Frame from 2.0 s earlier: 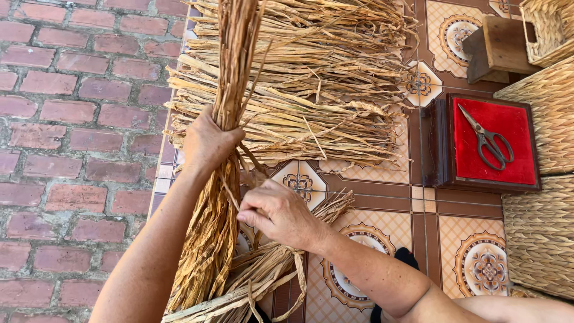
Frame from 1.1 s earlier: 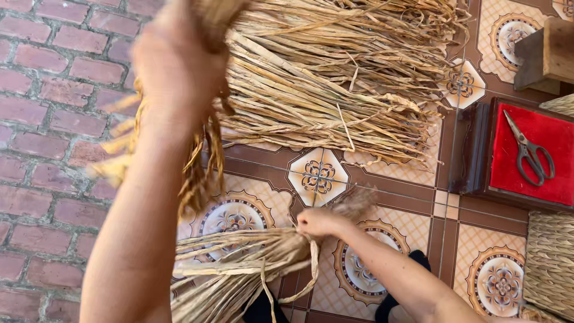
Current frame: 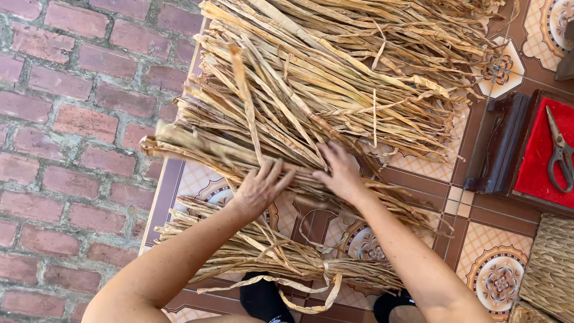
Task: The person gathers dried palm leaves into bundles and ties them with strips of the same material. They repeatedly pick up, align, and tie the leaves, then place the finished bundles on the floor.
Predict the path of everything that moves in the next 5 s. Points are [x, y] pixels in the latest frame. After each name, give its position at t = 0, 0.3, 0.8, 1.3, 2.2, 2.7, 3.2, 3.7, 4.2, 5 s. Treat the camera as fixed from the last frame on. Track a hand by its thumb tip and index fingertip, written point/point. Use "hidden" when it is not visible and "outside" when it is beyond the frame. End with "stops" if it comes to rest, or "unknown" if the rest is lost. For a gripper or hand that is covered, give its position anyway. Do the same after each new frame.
bundle of dried palm leaves: [283, 161] [281, 160] [278, 164] [283, 164] [284, 157] [293, 158] [305, 161] [335, 183] [350, 178] [310, 196]
left hand: [274, 191]/[291, 168] [268, 203]/[285, 186] [275, 208]/[294, 192] [278, 201]/[292, 189] [271, 181]/[284, 158] [269, 194]/[281, 184] [276, 179]/[278, 170] [273, 183]/[277, 173] [273, 183]/[276, 164] [220, 249]/[213, 238]
right hand: [314, 171]/[320, 144] [319, 157]/[323, 132] [328, 158]/[328, 141] [324, 140]/[316, 126] [328, 190]/[324, 182] [331, 154]/[324, 140] [321, 201]/[316, 179] [325, 215]/[315, 194] [344, 223]/[324, 202] [316, 200]/[300, 184]

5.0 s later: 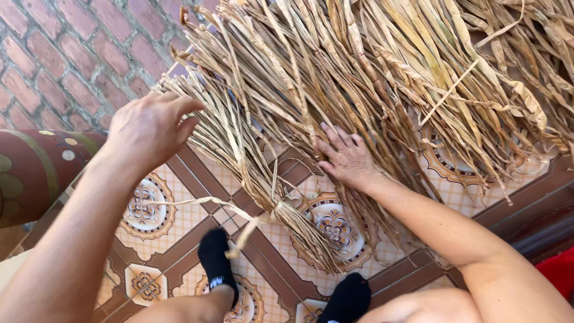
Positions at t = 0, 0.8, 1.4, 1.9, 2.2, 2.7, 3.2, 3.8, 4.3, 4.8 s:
bundle of dried palm leaves: [309, 103] outside stops
bundle of dried palm leaves: [251, 170] [257, 151] [263, 152] [164, 238] [252, 250] [240, 244] [240, 218] [261, 181] [258, 178] [250, 189]
pale leaf tie strip: [276, 210] [285, 206] [273, 229] [246, 282] outside outside outside [221, 274] [230, 272] outside
left hand: [199, 118]/[201, 106] [280, 156]/[280, 153] [300, 208]/[319, 164] [180, 263]/[256, 159] [230, 247]/[302, 191] [249, 198]/[315, 154] [269, 196]/[318, 126] [287, 159]/[315, 94] [289, 184]/[313, 135] [288, 162]/[301, 121]
right hand: [321, 163]/[317, 136] [306, 234]/[320, 204] [337, 226]/[351, 200] unknown

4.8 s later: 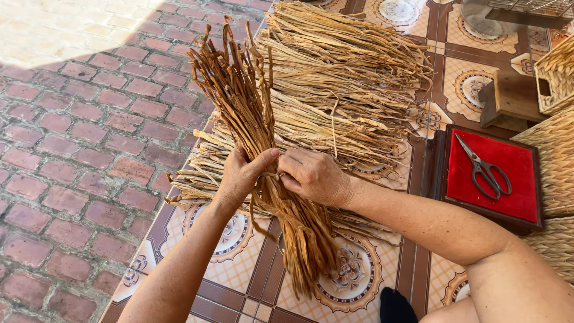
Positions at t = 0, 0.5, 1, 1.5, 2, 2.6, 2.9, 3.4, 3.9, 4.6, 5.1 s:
pale leaf tie strip: [272, 176] [273, 178] [271, 174] [269, 174] [275, 169] [275, 168] [276, 169] [275, 166] [284, 162] [281, 174] [284, 166]
left hand: [274, 153]/[271, 150] [274, 153]/[269, 150] [273, 149]/[259, 143] [271, 150]/[255, 141] [274, 153]/[257, 142] [270, 151]/[255, 144] [270, 151]/[252, 144] [269, 151]/[253, 146] [276, 154]/[264, 146] [270, 163]/[268, 153] [274, 165]/[274, 156]
right hand: [283, 178]/[285, 171] [284, 182]/[288, 172] [280, 174]/[284, 166] [277, 182]/[280, 168] [283, 171]/[283, 164] [284, 168]/[284, 157] [288, 168]/[285, 159] [278, 168]/[282, 159] [295, 166]/[292, 159] [297, 183]/[294, 184] [290, 164]/[297, 159]

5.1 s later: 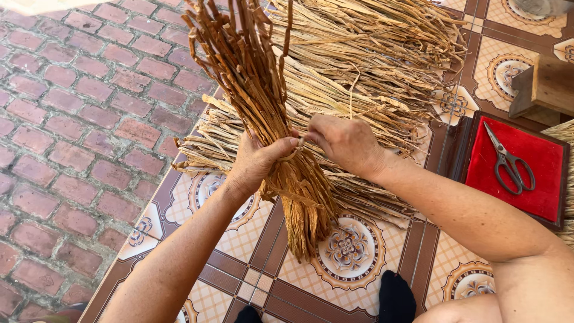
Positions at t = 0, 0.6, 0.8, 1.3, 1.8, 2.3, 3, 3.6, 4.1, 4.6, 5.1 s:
bundle of dried palm leaves: [276, 142] [273, 140] [267, 141] [273, 142] [273, 142] [270, 143] [261, 140] [263, 142] [248, 139] [202, 136] [139, 133]
pale leaf tie strip: [300, 144] [303, 129] [297, 159] [302, 143] [303, 131] [298, 163] [302, 173] [283, 145] [265, 180] [253, 193] [238, 184]
left hand: [291, 141]/[290, 131] [289, 141]/[288, 131] [284, 138]/[283, 130] [288, 141]/[288, 132] [291, 141]/[292, 132] [284, 136]/[282, 128] [278, 137]/[277, 130] [279, 134]/[277, 127] [267, 134]/[259, 127] [215, 121]/[204, 116] [140, 100]/[114, 91]
right hand: [307, 141]/[314, 137] [311, 127]/[319, 120] [312, 165]/[323, 171] [313, 134]/[320, 130] [317, 118]/[318, 124] [318, 169]/[321, 183] [317, 183]/[326, 194] [299, 163]/[288, 141] [274, 205]/[282, 199] [297, 218]/[303, 218] [345, 220]/[347, 229]

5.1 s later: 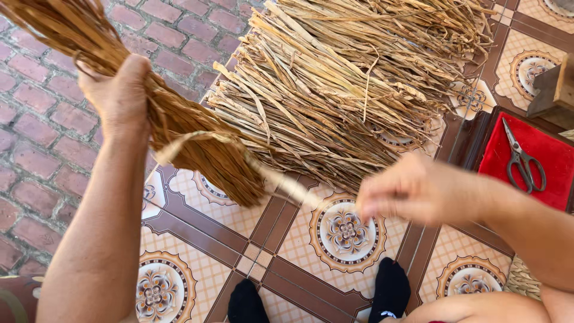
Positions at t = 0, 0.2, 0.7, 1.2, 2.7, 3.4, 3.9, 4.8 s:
bundle of dried palm leaves: [139, 94] [122, 81] [213, 126] [248, 189] [245, 185] [244, 212] [242, 221] [239, 217]
pale leaf tie strip: [251, 161] [312, 143] [338, 93] hidden [326, 135] stops
left hand: [140, 55]/[109, 41] [109, 37]/[70, 22] [244, 134]/[245, 117] [296, 222]/[305, 211] [243, 189]/[220, 196] [231, 247]/[216, 256] [225, 229]/[231, 200] [231, 239]/[233, 223]
right hand: [364, 209]/[364, 217] [349, 145]/[353, 155] [346, 97]/[344, 97] [300, 137]/[298, 125] [261, 207]/[268, 186] [272, 214]/[276, 188] [292, 192]/[287, 176] [265, 264]/[258, 241]

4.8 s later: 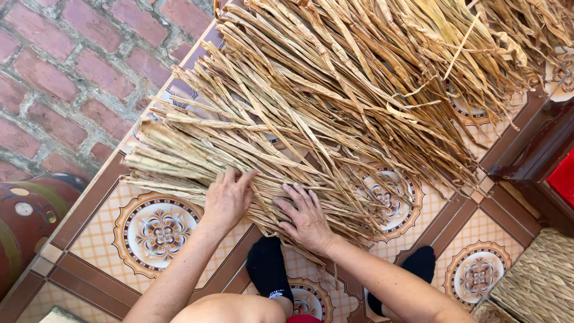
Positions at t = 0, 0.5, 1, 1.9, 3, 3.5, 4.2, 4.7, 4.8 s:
bundle of dried palm leaves: [350, 94] [350, 94] [350, 94] [367, 95] [353, 103] [344, 100] [343, 105] stops
bundle of dried palm leaves: [260, 166] [263, 169] [261, 175] [264, 179] [261, 169] [252, 164] [248, 168] stops
single dried palm leaf strand: hidden hidden hidden hidden hidden [283, 138] [281, 141] [268, 102] [270, 97]
left hand: [248, 190]/[253, 173] [158, 160]/[155, 152] [205, 164]/[192, 133] [259, 181]/[263, 148] [259, 173]/[263, 152] [262, 173]/[267, 162] [280, 154]/[275, 139] [262, 128]/[265, 121] [258, 126]/[264, 126]
right hand: [281, 224]/[278, 198] [293, 213]/[287, 197] [292, 204]/[288, 186] [332, 140]/[330, 112] [343, 149]/[343, 131] [363, 116]/[366, 109] [295, 143]/[298, 140] [294, 154]/[296, 149] [292, 157]/[294, 146]

